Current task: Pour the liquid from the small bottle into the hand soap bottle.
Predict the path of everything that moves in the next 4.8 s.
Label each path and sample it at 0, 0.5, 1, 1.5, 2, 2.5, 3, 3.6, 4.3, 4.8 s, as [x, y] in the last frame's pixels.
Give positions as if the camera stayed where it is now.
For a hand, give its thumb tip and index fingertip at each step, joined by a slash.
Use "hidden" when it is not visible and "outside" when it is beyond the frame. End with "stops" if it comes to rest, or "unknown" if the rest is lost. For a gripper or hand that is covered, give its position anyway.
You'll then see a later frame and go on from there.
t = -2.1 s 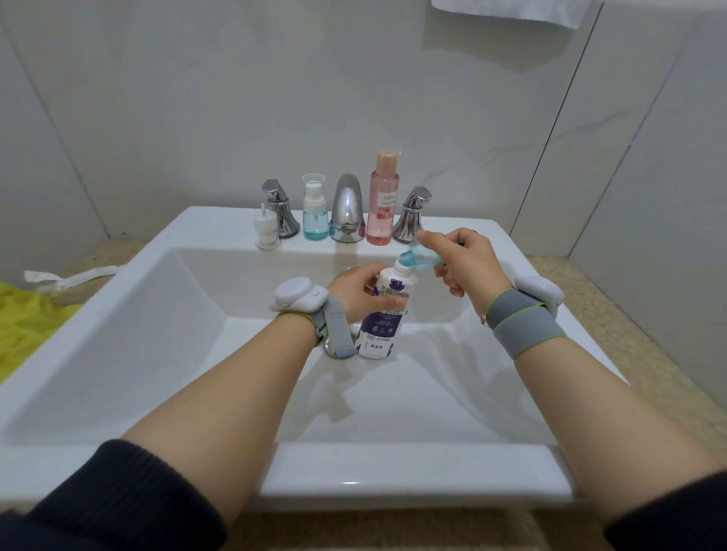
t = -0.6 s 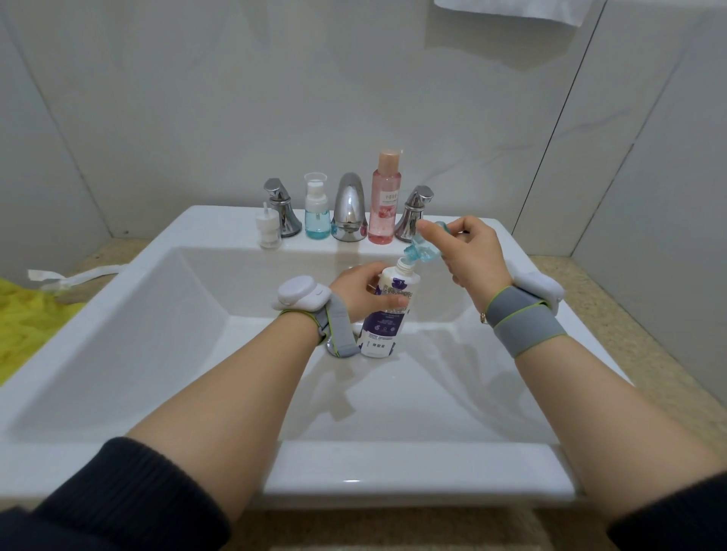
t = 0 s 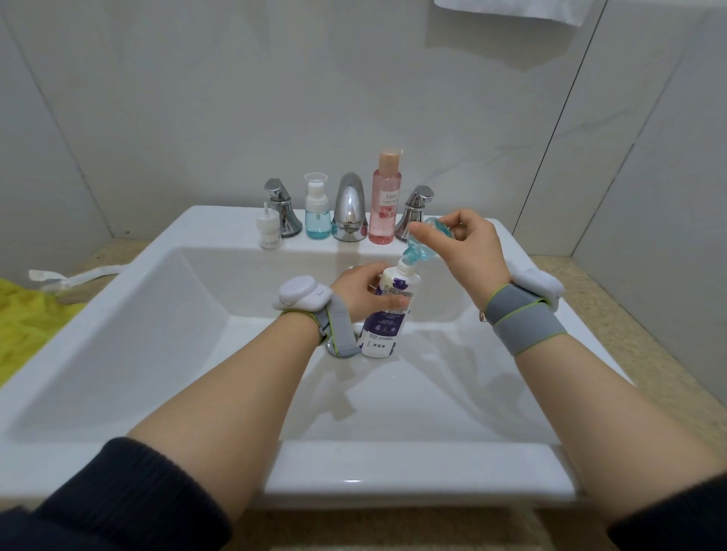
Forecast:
small clear blue bottle: [425, 243] [421, 243] [416, 240] [405, 239] [412, 234] [415, 235] [415, 233] [431, 235] [429, 241] [421, 255]
white pump cap with clear cover: [268, 227] [268, 227] [268, 227] [268, 227] [268, 227] [268, 227] [268, 227] [271, 213] [286, 223] [351, 261]
left hand: [409, 300]/[402, 278] [410, 300]/[403, 277] [408, 300]/[401, 279] [408, 299]/[399, 283] [408, 299]/[402, 279] [408, 302]/[402, 278] [407, 304]/[398, 276] [289, 242]/[284, 227] [302, 229]/[281, 225] [351, 266]/[348, 256]
right hand: [411, 223]/[438, 232] [404, 228]/[416, 222] [415, 226]/[406, 207] [396, 250]/[399, 220] [404, 235]/[411, 210] [407, 234]/[415, 213] [409, 231]/[420, 217] [439, 225]/[438, 228] [431, 235]/[433, 228] [426, 251]/[427, 240]

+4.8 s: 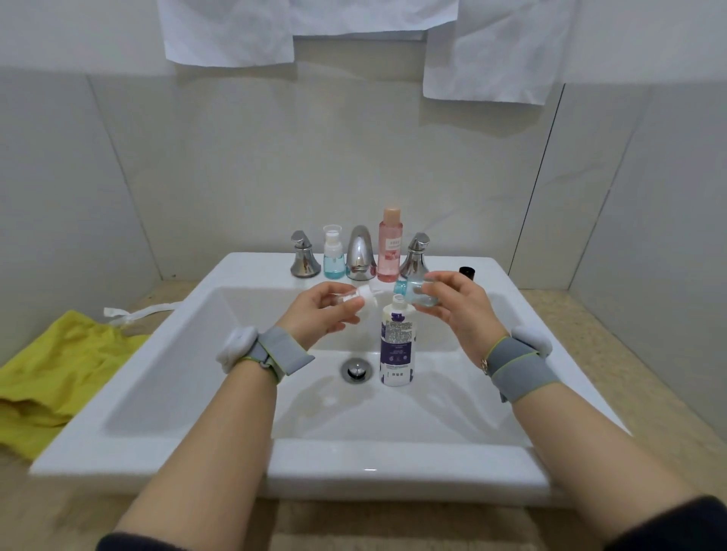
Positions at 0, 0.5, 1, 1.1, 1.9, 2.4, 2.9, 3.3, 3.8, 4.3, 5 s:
small clear blue bottle: [418, 291] [417, 296] [400, 308] [400, 309] [401, 310] [401, 310] [402, 310] [404, 310] [402, 313] [407, 312] [435, 287]
white pump cap with clear cover: [359, 296] [359, 296] [365, 304] [371, 304] [364, 303] [367, 304] [371, 305] [372, 305] [372, 310] [377, 308] [436, 250]
left hand: [360, 301]/[358, 293] [360, 295]/[361, 288] [371, 315]/[372, 295] [368, 301]/[370, 303] [354, 274]/[347, 272] [365, 314]/[356, 277] [359, 301]/[355, 278] [362, 307]/[361, 285] [366, 298]/[363, 299] [366, 300]/[369, 292] [357, 316]/[356, 311]
right hand: [422, 288]/[422, 279] [419, 297]/[421, 286] [401, 311]/[399, 302] [401, 312]/[398, 300] [402, 304]/[392, 305] [403, 306]/[396, 305] [405, 306]/[398, 302] [404, 307]/[399, 301] [401, 312]/[396, 305] [407, 303]/[400, 311] [427, 284]/[426, 279]

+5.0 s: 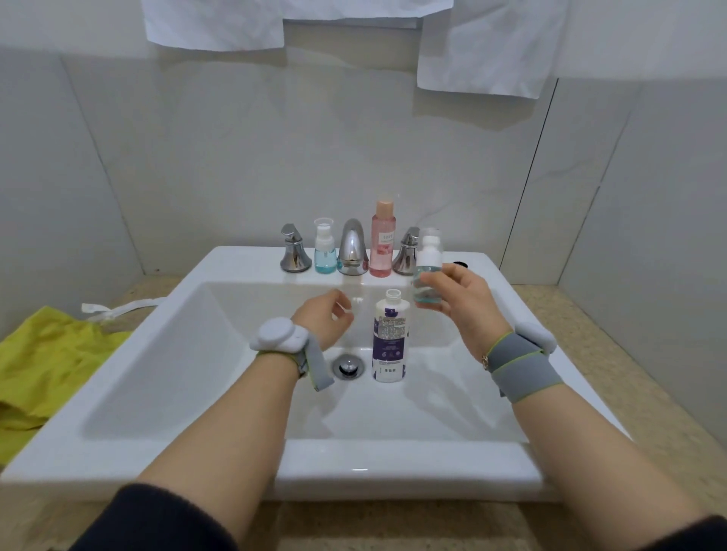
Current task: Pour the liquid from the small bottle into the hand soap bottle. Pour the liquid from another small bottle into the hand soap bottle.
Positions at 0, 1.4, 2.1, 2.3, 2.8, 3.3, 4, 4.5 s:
small clear blue bottle: [428, 282] [435, 262] stops
small clear blue bottle: [326, 259] [326, 259] [327, 259] [329, 263] [343, 303] [357, 325] [356, 334] [359, 328]
white pump cap with clear cover: [324, 233] [324, 233] [329, 235] [321, 236] [327, 281] [343, 296] [346, 307] [350, 298]
left hand: [349, 311]/[348, 306] [316, 260]/[324, 247] [330, 233]/[335, 222] [330, 233]/[325, 222] [328, 254]/[325, 265] [346, 274]/[349, 280] [350, 292]/[353, 283] [345, 296]/[357, 275]
right hand: [421, 278]/[420, 273] [427, 276]/[438, 254] [420, 278]/[418, 264] [419, 277]/[415, 265] [377, 306]/[371, 291] [355, 325]/[348, 319] [352, 340]/[344, 331] [355, 331]/[347, 323]

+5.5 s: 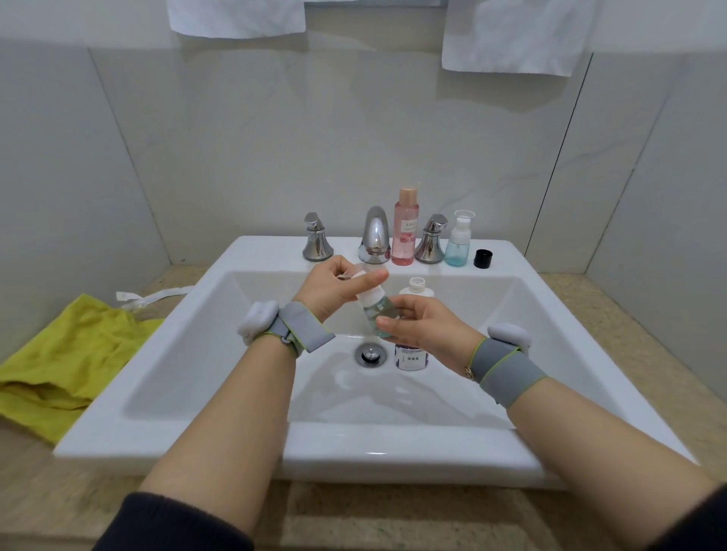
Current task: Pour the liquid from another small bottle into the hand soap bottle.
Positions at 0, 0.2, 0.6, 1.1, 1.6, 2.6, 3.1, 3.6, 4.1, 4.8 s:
white hand soap bottle with purple label: [412, 352] [412, 352] [412, 352] [412, 352] [412, 352] [417, 314] [419, 316] stops
small clear blue bottle: [382, 316] [384, 316] [387, 312] [397, 297] [427, 266] [446, 275] stops
white pump cap with clear cover: [366, 287] [369, 288] [374, 283] [352, 275] [367, 285] [394, 305] stops
left hand: [394, 278]/[354, 276] [393, 272]/[374, 271] [378, 278]/[376, 262] [358, 263]/[356, 258] [395, 312]/[386, 296] [422, 308]/[409, 301] stops
right hand: [376, 323]/[372, 308] [376, 323]/[374, 308] [381, 320]/[377, 306] [391, 306]/[389, 288] [427, 265]/[420, 256] [449, 260]/[438, 267] [441, 261]/[435, 267] [441, 257]/[450, 266] stops

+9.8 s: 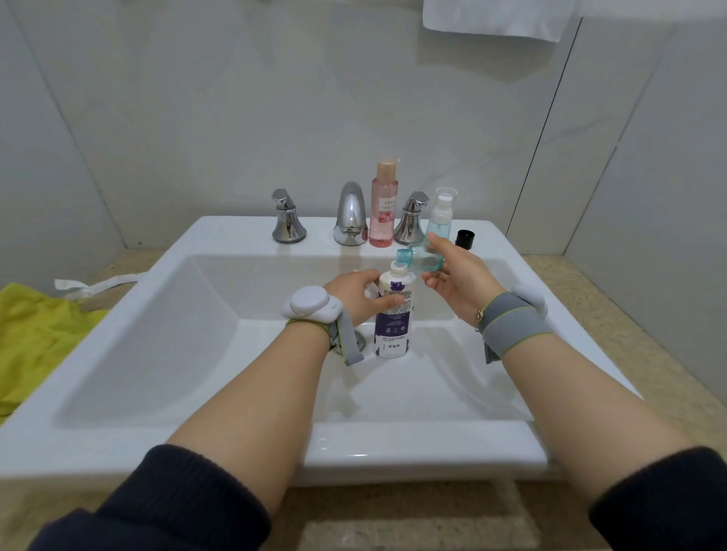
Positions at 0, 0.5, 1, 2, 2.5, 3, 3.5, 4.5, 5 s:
small clear blue bottle: [421, 259] [426, 242] [425, 243] [419, 248] [417, 245] [415, 245] [414, 242] [412, 240] [410, 238]
right hand: [424, 238]/[423, 248] [427, 228]/[426, 236] [425, 224]/[425, 235] [418, 222]/[434, 238] [415, 219]/[427, 231] [412, 220]/[425, 232] [407, 220]/[422, 227] [397, 224]/[414, 223] [389, 231]/[407, 224]

